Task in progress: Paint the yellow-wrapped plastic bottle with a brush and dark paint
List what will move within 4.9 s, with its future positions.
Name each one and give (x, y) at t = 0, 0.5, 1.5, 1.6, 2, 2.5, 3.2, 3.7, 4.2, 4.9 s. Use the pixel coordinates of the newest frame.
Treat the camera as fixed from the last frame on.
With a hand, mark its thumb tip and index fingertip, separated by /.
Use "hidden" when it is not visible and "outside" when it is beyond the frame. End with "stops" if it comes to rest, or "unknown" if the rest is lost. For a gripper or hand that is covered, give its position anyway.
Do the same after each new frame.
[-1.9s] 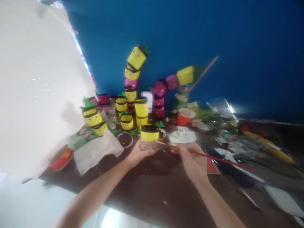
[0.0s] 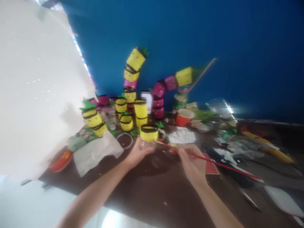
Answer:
left hand: (152, 149)/(149, 137) (151, 148)/(149, 137) (151, 147)/(145, 136) (151, 147)/(145, 136) (151, 147)/(150, 137) (145, 142)/(153, 137) (141, 139)/(149, 137) stops
right hand: (179, 148)/(179, 150) (182, 145)/(182, 147) (182, 147)/(181, 149) (182, 145)/(182, 148) (183, 145)/(184, 147) (184, 146)/(184, 148) (188, 144)/(188, 145) (183, 145)/(184, 147) (183, 146)/(183, 148) (182, 147)/(182, 149)

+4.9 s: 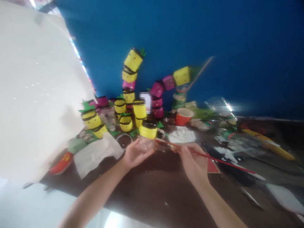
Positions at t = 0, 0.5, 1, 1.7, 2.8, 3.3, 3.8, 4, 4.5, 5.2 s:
long red paintbrush: (202, 156) (201, 154) (204, 154) (204, 153) (200, 157) (199, 158) (200, 157) (201, 157) (199, 152) (196, 150)
left hand: (139, 138)/(148, 136) (138, 138)/(149, 137) (134, 138)/(148, 137) (133, 137)/(147, 137) (141, 138)/(148, 136) (144, 140)/(150, 138) (142, 139)/(149, 138) (141, 138)/(149, 137) (141, 139)/(147, 137) (140, 141)/(146, 139)
right hand: (181, 147)/(181, 148) (180, 146)/(179, 147) (187, 146)/(186, 146) (186, 144)/(184, 144) (185, 148)/(184, 147) (179, 149)/(177, 147) (179, 147)/(176, 145) (180, 147)/(178, 146) (184, 144)/(180, 144) (186, 143)/(180, 146)

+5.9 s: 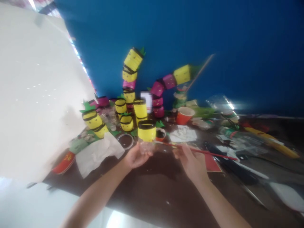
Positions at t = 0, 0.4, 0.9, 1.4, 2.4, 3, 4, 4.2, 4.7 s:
clear plastic bottle with yellow and black bands: (147, 137) (146, 138) (144, 138) (136, 132) (135, 130) (141, 133) (147, 134) stops
long red paintbrush: (196, 151) (196, 149) (196, 150) (191, 139) (155, 120) (201, 131) (202, 149) (204, 150) (206, 150)
left hand: (140, 139)/(149, 137) (136, 140)/(150, 136) (133, 137)/(147, 137) (125, 134)/(143, 135) (126, 132)/(141, 133) (131, 134)/(144, 132) (142, 139)/(149, 136) stops
right hand: (183, 144)/(177, 146) (187, 143)/(182, 146) (184, 143)/(179, 145) (165, 131)/(163, 134) (148, 122)/(148, 126) (181, 123)/(176, 130) (185, 141)/(184, 143) (188, 142)/(187, 145) (189, 142)/(188, 144)

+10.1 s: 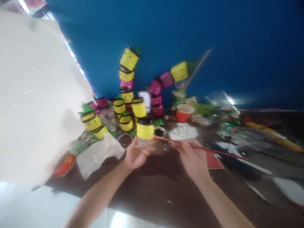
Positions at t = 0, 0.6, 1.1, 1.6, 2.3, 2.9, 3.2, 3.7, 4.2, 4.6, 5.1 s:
long red paintbrush: (199, 148) (207, 150) (198, 154) (203, 149) (202, 148) (201, 148) (201, 147) (200, 148) (197, 150) (197, 151) (200, 150)
left hand: (137, 135)/(148, 133) (137, 136)/(147, 134) (145, 143)/(148, 133) (139, 138)/(146, 135) (142, 140)/(148, 133) (140, 137)/(149, 136) (138, 136)/(149, 134) stops
right hand: (183, 141)/(182, 143) (189, 140)/(187, 142) (176, 146)/(174, 146) (187, 140)/(185, 142) (183, 142)/(181, 142) (186, 142)/(184, 144) (185, 141)/(184, 141) (183, 141)/(182, 142) (183, 145)/(183, 144) (180, 145)/(181, 144) (181, 142)/(182, 141)

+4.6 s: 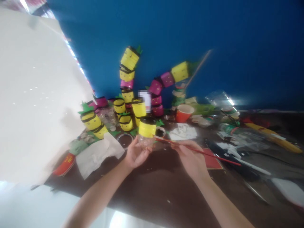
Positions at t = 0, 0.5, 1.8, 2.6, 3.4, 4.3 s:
clear plastic bottle with yellow and black bands: (147, 134) (145, 134) (144, 136) (138, 133) (135, 133) (135, 133)
long red paintbrush: (196, 151) (200, 150) (197, 151) (204, 150) (162, 124) (156, 124)
left hand: (139, 135)/(150, 135) (137, 135)/(148, 134) (141, 137)/(151, 146) (135, 135)/(146, 138) (128, 133)/(140, 134) (127, 133)/(140, 133)
right hand: (180, 146)/(180, 144) (181, 142)/(181, 141) (180, 145)/(180, 143) (182, 140)/(182, 140) (150, 128)/(149, 130) (150, 126)/(150, 129)

